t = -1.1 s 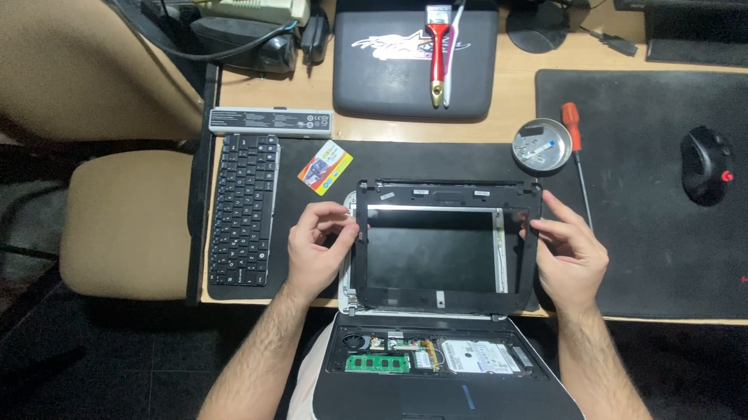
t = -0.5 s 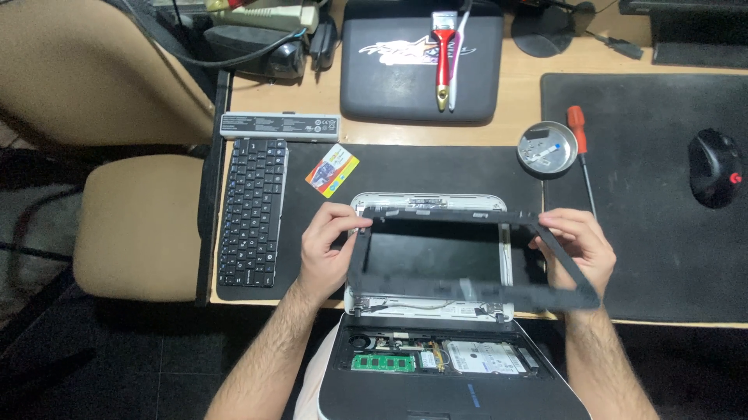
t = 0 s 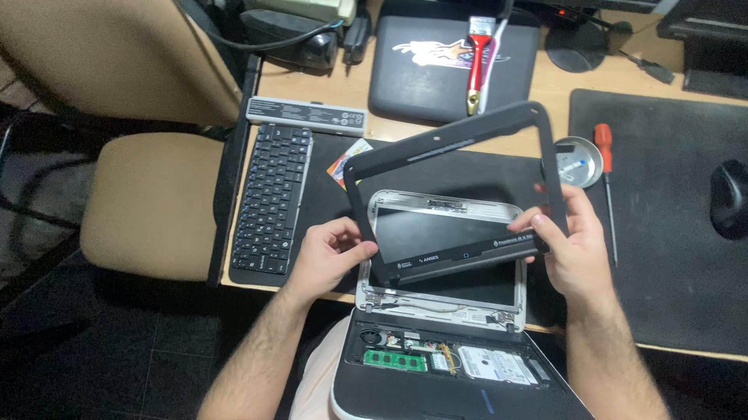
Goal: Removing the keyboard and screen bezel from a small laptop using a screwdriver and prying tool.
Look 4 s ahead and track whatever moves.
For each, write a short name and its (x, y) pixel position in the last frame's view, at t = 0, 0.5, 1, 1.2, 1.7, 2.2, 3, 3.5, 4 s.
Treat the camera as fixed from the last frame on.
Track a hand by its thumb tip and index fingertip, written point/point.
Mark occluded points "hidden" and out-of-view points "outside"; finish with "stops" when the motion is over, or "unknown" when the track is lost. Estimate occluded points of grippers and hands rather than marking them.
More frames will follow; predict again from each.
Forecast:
black laptop screen bezel: (453, 192) (345, 205) (280, 209) (285, 214) (292, 207) stops
colorful plastic card: (349, 163) (349, 163) (365, 154) (375, 158) (420, 163) stops
left hand: (373, 247)/(365, 244) (294, 215)/(272, 174) (216, 225)/(198, 196) (224, 230)/(207, 206) (244, 222)/(225, 200) (242, 220)/(242, 193) (351, 229)/(347, 193) (346, 224)/(330, 182) (330, 214)/(314, 177)
right hand: (534, 216)/(540, 187) (409, 170)/(397, 147) (364, 209)/(340, 185) (357, 212)/(355, 180) (399, 227)/(392, 201) (416, 235)/(410, 220) (465, 212)/(455, 201) (461, 210)/(464, 196) (461, 207)/(463, 198)

